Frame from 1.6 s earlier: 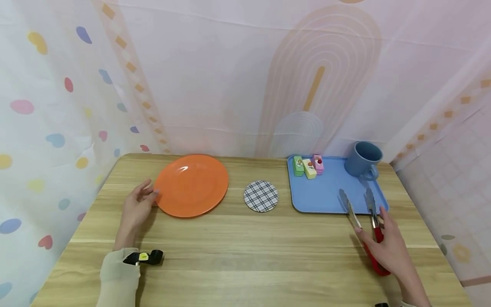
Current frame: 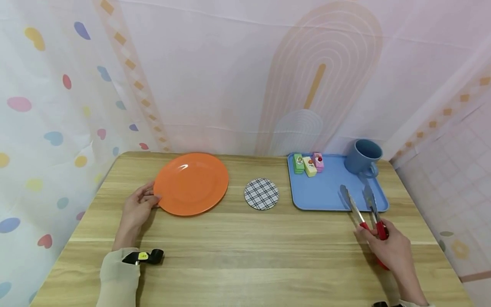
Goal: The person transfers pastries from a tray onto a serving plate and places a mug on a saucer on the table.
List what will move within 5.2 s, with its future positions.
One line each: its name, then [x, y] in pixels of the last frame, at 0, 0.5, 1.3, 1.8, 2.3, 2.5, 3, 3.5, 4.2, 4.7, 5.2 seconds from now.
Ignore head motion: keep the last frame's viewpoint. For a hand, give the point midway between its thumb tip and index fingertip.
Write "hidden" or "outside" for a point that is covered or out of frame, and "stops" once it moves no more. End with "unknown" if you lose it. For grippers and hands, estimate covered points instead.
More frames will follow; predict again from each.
metal tongs with red handles: [370, 222] [368, 216] [362, 207] [360, 201] [355, 198] [354, 198] [350, 195] [347, 193] [342, 190] [339, 188] [337, 187]
right hand: [355, 224] [354, 218] [349, 206] [345, 200] [341, 197] [339, 197] [335, 194] [333, 194] [328, 193] [326, 191] [323, 190]

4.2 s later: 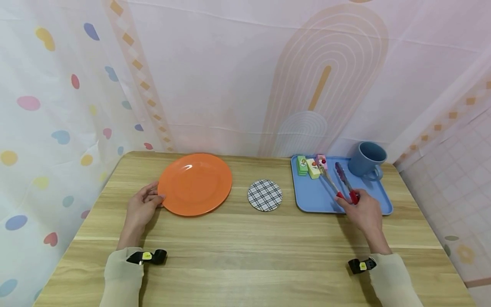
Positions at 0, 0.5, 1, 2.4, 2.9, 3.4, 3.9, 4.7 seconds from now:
metal tongs with red handles: [346, 193] [343, 191] [340, 189] [342, 190] [343, 189] [340, 189] [336, 189] [326, 191]
pink cake slice: [321, 162] [321, 162] [321, 162] [323, 161] [323, 159] [320, 157] [313, 157] [303, 158]
right hand: [332, 195] [329, 193] [327, 192] [329, 193] [329, 192] [327, 191] [323, 191] [313, 194]

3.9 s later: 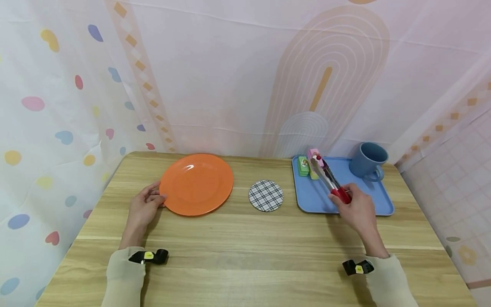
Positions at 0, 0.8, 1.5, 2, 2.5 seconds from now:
metal tongs with red handles: [337, 189] [327, 191] [319, 193] [314, 193] [308, 193]
pink cake slice: [315, 157] [304, 158] [294, 160] [288, 161] [283, 161]
right hand: [324, 191] [314, 194] [306, 196] [299, 197] [295, 196]

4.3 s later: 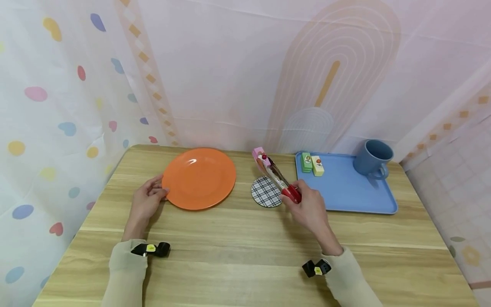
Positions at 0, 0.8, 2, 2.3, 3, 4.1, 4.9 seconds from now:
metal tongs with red handles: [287, 188] [276, 190] [262, 193] [259, 194] [251, 195] [231, 197] [224, 198]
pink cake slice: [261, 156] [249, 159] [234, 164] [231, 166] [222, 167] [200, 174] [189, 181]
right hand: [273, 192] [263, 193] [249, 196] [246, 197] [238, 198] [220, 201] [213, 202]

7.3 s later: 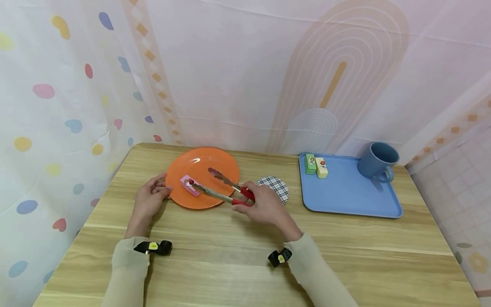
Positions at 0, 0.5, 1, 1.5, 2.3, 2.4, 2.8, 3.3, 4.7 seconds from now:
metal tongs with red handles: [237, 195] [242, 194] [250, 194] [263, 191] [282, 190] [285, 189] [297, 187] [315, 186] [343, 189]
right hand: [225, 198] [230, 196] [238, 197] [250, 193] [270, 190] [273, 190] [284, 188] [301, 186] [329, 189]

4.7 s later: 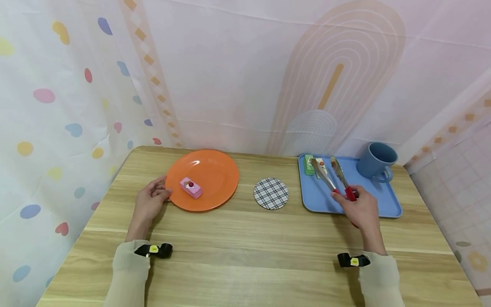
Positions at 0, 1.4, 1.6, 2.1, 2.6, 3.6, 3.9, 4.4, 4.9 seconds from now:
metal tongs with red handles: [342, 189] [340, 193] [340, 193] [343, 191] [345, 190] [340, 188] [335, 187] [329, 188] [323, 190]
yellow cake slice: [321, 167] [321, 167] [322, 166] [325, 166] [326, 163] [319, 158] [314, 158] [306, 158] [299, 160]
right hand: [328, 189] [327, 196] [327, 195] [329, 195] [331, 192] [325, 189] [321, 189] [315, 189] [308, 190]

